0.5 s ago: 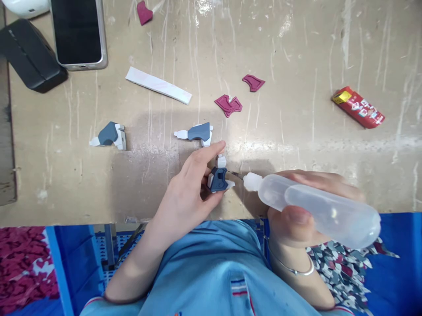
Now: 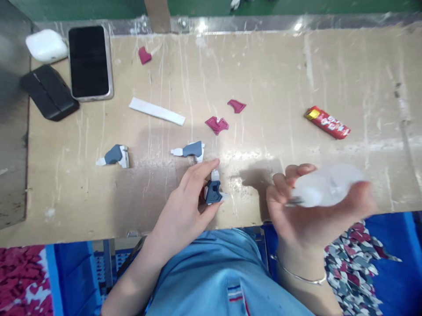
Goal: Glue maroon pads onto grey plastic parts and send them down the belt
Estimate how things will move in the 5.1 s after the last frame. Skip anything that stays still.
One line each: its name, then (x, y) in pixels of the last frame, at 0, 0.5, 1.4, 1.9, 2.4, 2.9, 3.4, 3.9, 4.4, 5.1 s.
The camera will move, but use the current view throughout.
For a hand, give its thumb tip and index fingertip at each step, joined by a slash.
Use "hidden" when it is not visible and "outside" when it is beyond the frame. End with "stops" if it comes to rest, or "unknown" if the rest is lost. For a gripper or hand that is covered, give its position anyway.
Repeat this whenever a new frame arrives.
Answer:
clear glue bottle with needle tip: (326, 186) (331, 152) stops
grey and white plastic part: (213, 190) (188, 173) (205, 184) (202, 184) (206, 188) (215, 202) (219, 197) (235, 206) (230, 198) (278, 224)
maroon pad: (237, 106) (237, 106) (207, 184) (205, 182) (206, 193) (212, 208) (215, 202) (229, 219) (227, 206) (293, 219)
left hand: (214, 197)/(222, 161) (191, 175)/(186, 143) (208, 191)/(207, 156) (204, 188)/(205, 163) (214, 206)/(203, 188) (223, 216)/(205, 198) (229, 214)/(215, 186) (239, 221)/(226, 196) (238, 204)/(219, 183) (263, 219)/(271, 218)
right hand: (357, 179)/(313, 170) (279, 162)/(238, 164) (222, 193)/(203, 188) (215, 193)/(198, 189) (217, 198)/(200, 197) (215, 212)/(222, 215) (216, 206)/(220, 215) (229, 211)/(237, 212) (230, 200)/(224, 190) (280, 253)/(272, 213)

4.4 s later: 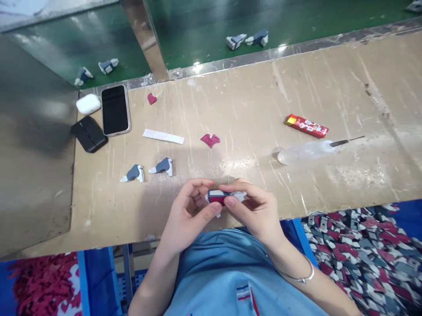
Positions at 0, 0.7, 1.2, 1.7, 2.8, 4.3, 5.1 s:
clear glue bottle with needle tip: (305, 152) (305, 152) (305, 152) (305, 152) (305, 152) (248, 189) (264, 198)
grey and white plastic part: (221, 196) (257, 212) (330, 213) outside hidden hidden hidden
maroon pad: (216, 200) (277, 204) hidden hidden hidden hidden hidden
grey and white plastic part: (235, 40) (235, 40) (235, 40) hidden (183, 204) (204, 187) (204, 188)
grey and white plastic part: (258, 39) (258, 39) (258, 39) (205, 48) (163, 150) stops
left hand: (225, 198)/(214, 186) (249, 211)/(250, 207) (258, 158)/(250, 132) (217, 45)/(210, 42) (201, 206)/(190, 195) (206, 197)/(206, 163) (205, 195)/(211, 164)
right hand: (221, 197)/(216, 190) (257, 231)/(250, 202) (337, 216)/(327, 206) outside/(409, 213) (299, 152)/(283, 144) (226, 195)/(235, 178) (244, 197)/(248, 182)

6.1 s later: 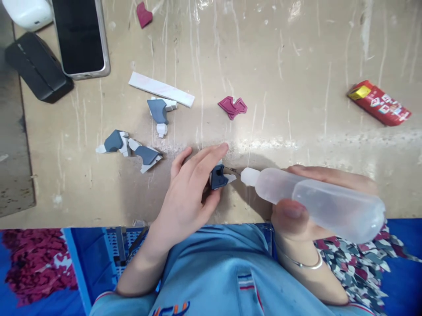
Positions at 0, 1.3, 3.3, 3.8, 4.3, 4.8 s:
clear glue bottle with needle tip: (316, 198) (410, 140) stops
grey and white plastic part: (220, 177) (210, 174) (224, 208) (241, 209) (261, 207) (253, 197)
maroon pad: (228, 106) hidden (231, 203) (240, 219) (249, 217) (240, 208)
left hand: (210, 182)/(230, 151) (219, 182)/(209, 142) (233, 212)/(243, 173) (249, 229)/(259, 180) (247, 221)/(229, 175) (254, 214)/(247, 188)
right hand: (268, 201)/(272, 179) (235, 113)/(221, 119) (235, 251)/(218, 254) (269, 237)/(263, 247) (260, 223)/(252, 197) (256, 212)/(252, 190)

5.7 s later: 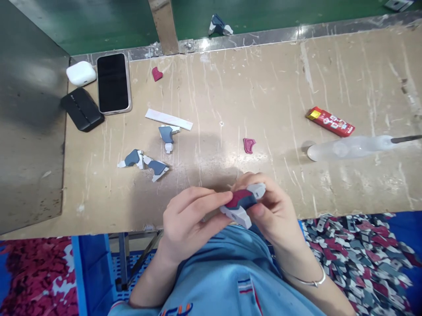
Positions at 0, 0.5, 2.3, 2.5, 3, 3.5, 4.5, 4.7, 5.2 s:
clear glue bottle with needle tip: (348, 147) (348, 147) (348, 147) (348, 147) (329, 177) (277, 196) (289, 210) (294, 210) (285, 201)
grey and white plastic part: (243, 203) (258, 213) (356, 175) stops
maroon pad: (239, 197) (258, 205) (363, 174) stops
grey and white plastic part: (220, 25) (220, 25) (184, 117) (220, 185) (216, 195) (215, 189) stops
left hand: (234, 207)/(233, 199) (235, 203)/(248, 207) (187, 138)/(189, 144) (207, 179)/(212, 184) (217, 200)/(221, 166) (229, 192)/(218, 158) (222, 191)/(221, 159) (226, 191)/(220, 158) (225, 193)/(221, 159)
right hand: (249, 205)/(240, 196) (250, 223)/(249, 206) outside/(353, 172) (397, 154)/(315, 148) (347, 175)/(307, 168) (253, 202)/(261, 181) (261, 209)/(267, 195) (258, 210)/(274, 191) (251, 207)/(264, 182)

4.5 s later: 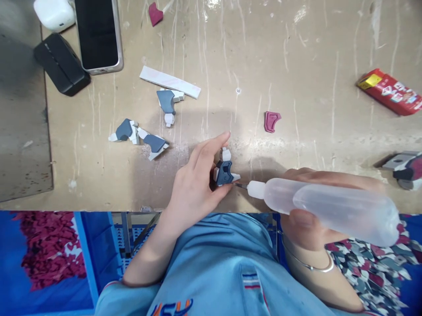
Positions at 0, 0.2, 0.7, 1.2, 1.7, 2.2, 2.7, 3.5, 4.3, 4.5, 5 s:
clear glue bottle with needle tip: (326, 205) (333, 206) (320, 194) (317, 192) (368, 95) stops
maroon pad: (271, 121) (271, 121) (271, 121) (271, 121) (271, 121) (264, 123) (227, 163) (221, 169) (236, 187) (238, 191) (241, 196)
grey and white plastic part: (225, 172) (224, 172) (225, 171) (226, 171) (231, 168) (231, 170) (218, 163) (216, 161) (249, 178) (250, 183) (260, 192)
left hand: (230, 176)/(232, 135) (234, 176)/(232, 135) (233, 178)/(233, 136) (233, 179)/(232, 138) (217, 169)/(222, 138) (217, 170)/(224, 143) (217, 175)/(222, 134) (221, 180)/(224, 144) (246, 191)/(241, 176) (247, 195)/(241, 159) (255, 208)/(245, 173)
right hand: (285, 201)/(291, 183) (278, 201)/(303, 179) (270, 197)/(291, 167) (283, 192)/(304, 171) outside/(353, 130) (263, 123)/(258, 123) (233, 182)/(219, 178) (233, 182)/(220, 189) (256, 195)/(260, 167) (250, 190)/(242, 177) (252, 196)/(239, 181)

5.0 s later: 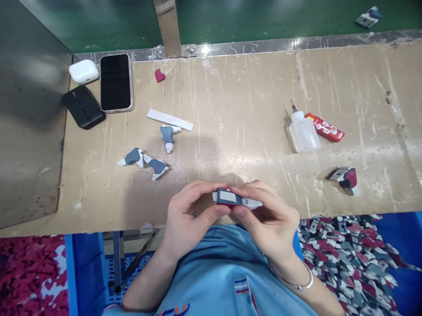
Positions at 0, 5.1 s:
clear glue bottle with needle tip: (303, 133) (419, 123)
right hand: (233, 204)/(225, 194) (356, 127)/(367, 118)

